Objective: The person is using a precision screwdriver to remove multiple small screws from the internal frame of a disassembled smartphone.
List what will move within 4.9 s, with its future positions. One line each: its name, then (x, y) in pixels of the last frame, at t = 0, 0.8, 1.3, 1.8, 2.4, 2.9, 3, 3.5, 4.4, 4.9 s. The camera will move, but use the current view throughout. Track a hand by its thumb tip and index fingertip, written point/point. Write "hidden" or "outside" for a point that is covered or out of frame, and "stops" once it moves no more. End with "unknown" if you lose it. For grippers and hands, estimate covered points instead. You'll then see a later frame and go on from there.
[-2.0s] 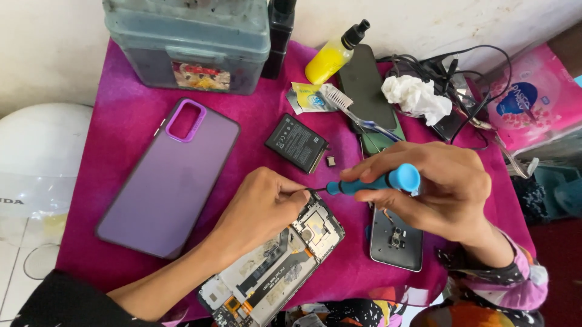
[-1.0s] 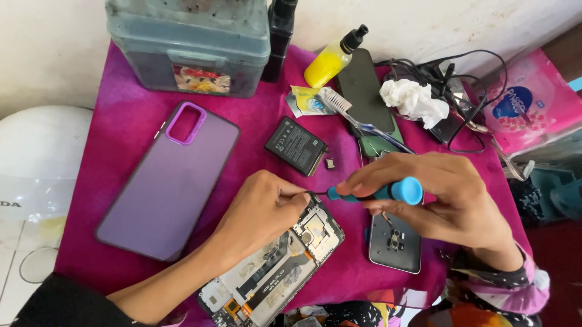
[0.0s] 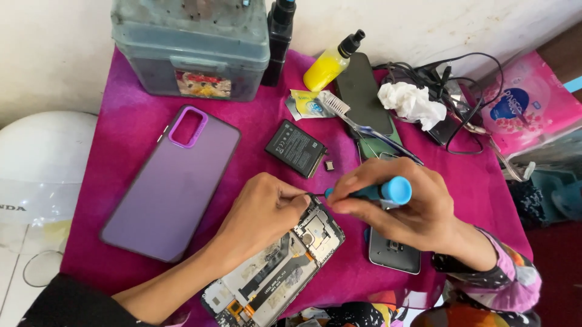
blue precision screwdriver: (366, 193) (361, 181) (362, 185) (366, 182) (360, 185) (362, 180) (364, 174) (354, 179) (356, 183) (464, 162)
opened smartphone with exposed internals: (273, 267) (274, 265) (274, 269) (273, 266) (274, 267) (275, 268) (275, 268) (275, 267) (275, 264) (280, 256)
left hand: (305, 200)/(317, 212) (306, 199)/(305, 226) (304, 201)/(300, 230) (307, 199)/(310, 222) (306, 198)/(302, 229) (305, 201)/(314, 219) (306, 200)/(309, 224) (307, 199)/(283, 224) (305, 199)/(302, 228) (303, 181)/(306, 183)
right hand: (340, 215)/(352, 186) (346, 200)/(358, 181) (333, 199)/(354, 183) (369, 194)/(356, 187) (343, 202)/(357, 187) (334, 202)/(355, 178) (349, 191)/(361, 148) (347, 194)/(344, 181) (336, 199)/(350, 181) (467, 158)/(456, 143)

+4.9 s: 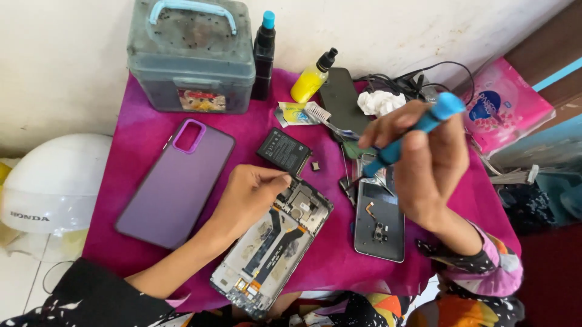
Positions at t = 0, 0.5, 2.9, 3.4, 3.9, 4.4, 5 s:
blue precision screwdriver: (405, 142) (366, 178) hidden hidden hidden (469, 207) (460, 227)
opened smartphone with exposed internals: (273, 246) (294, 223) (308, 212) (306, 214) (308, 220) (311, 225) (309, 220)
left hand: (291, 178)/(295, 181) (298, 159)/(301, 152) (330, 178)/(319, 166) (331, 181)/(319, 170) (333, 190)/(321, 175) (329, 207)/(319, 182) (329, 207)/(317, 183)
right hand: (405, 138)/(398, 128) (328, 183)/(343, 195) (342, 49)/(324, 65) unknown

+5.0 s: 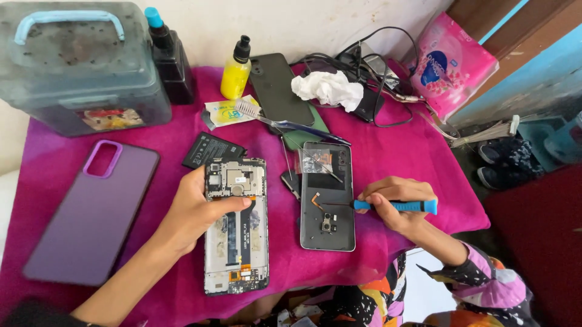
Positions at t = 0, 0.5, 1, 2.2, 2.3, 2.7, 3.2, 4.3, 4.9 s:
blue precision screwdriver: (392, 206) (395, 206) (371, 140) (329, 145) (326, 147) (324, 152) (325, 157) (325, 167) (328, 173)
right hand: (369, 191)/(366, 202) (375, 192)/(370, 203) (354, 152)/(351, 141) (313, 159)/(305, 149) (309, 161)/(303, 151) (307, 166)/(302, 154) (303, 173)/(300, 160) (293, 181)/(297, 168) (266, 193)/(298, 164)

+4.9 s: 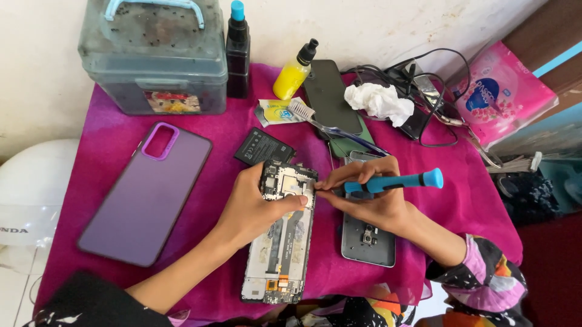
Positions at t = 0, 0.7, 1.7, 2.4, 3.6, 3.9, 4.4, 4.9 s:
blue precision screwdriver: (387, 183) (390, 152) (387, 141) (387, 161) (385, 162) (385, 163) (381, 179) (371, 174)
right hand: (318, 195)/(357, 170) (322, 196)/(363, 154) (367, 156)/(370, 137) (354, 174)/(359, 159) (355, 175)/(359, 162) (354, 177)/(359, 163) (348, 187)/(356, 172) (330, 193)/(341, 170)

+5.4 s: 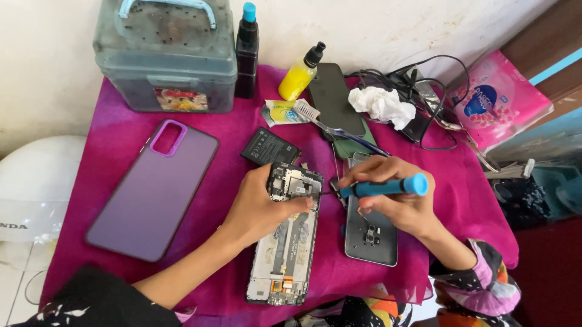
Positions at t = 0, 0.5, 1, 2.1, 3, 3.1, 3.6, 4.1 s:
blue precision screwdriver: (378, 188) (374, 176) (377, 186) (384, 181) (383, 183) (375, 174) (380, 182) (378, 187)
right hand: (361, 198)/(359, 177) (369, 187)/(353, 174) (365, 200)/(356, 184) (380, 194)/(384, 163) (377, 194)/(392, 170) (380, 198)/(376, 164) (371, 197)/(377, 169) (363, 195)/(368, 186)

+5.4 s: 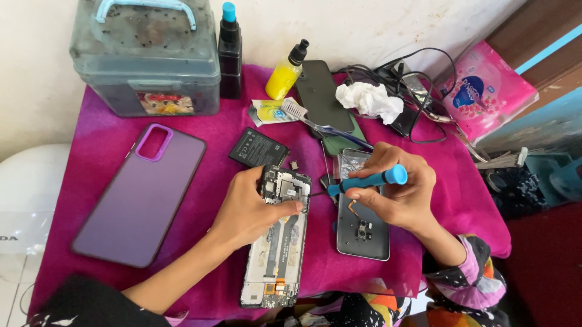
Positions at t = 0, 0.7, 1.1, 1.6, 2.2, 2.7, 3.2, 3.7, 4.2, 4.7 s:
blue precision screwdriver: (364, 183) (367, 167) (365, 173) (365, 176) (364, 175) (364, 167) (367, 175) (392, 152) (401, 170) (400, 175)
right hand: (349, 191)/(362, 177) (355, 181)/(365, 151) (367, 180)/(361, 171) (350, 190)/(357, 175) (343, 187)/(364, 171) (359, 185)/(353, 157) (356, 188)/(353, 173) (375, 167)/(376, 149) (376, 202)/(394, 170) (373, 198)/(392, 178)

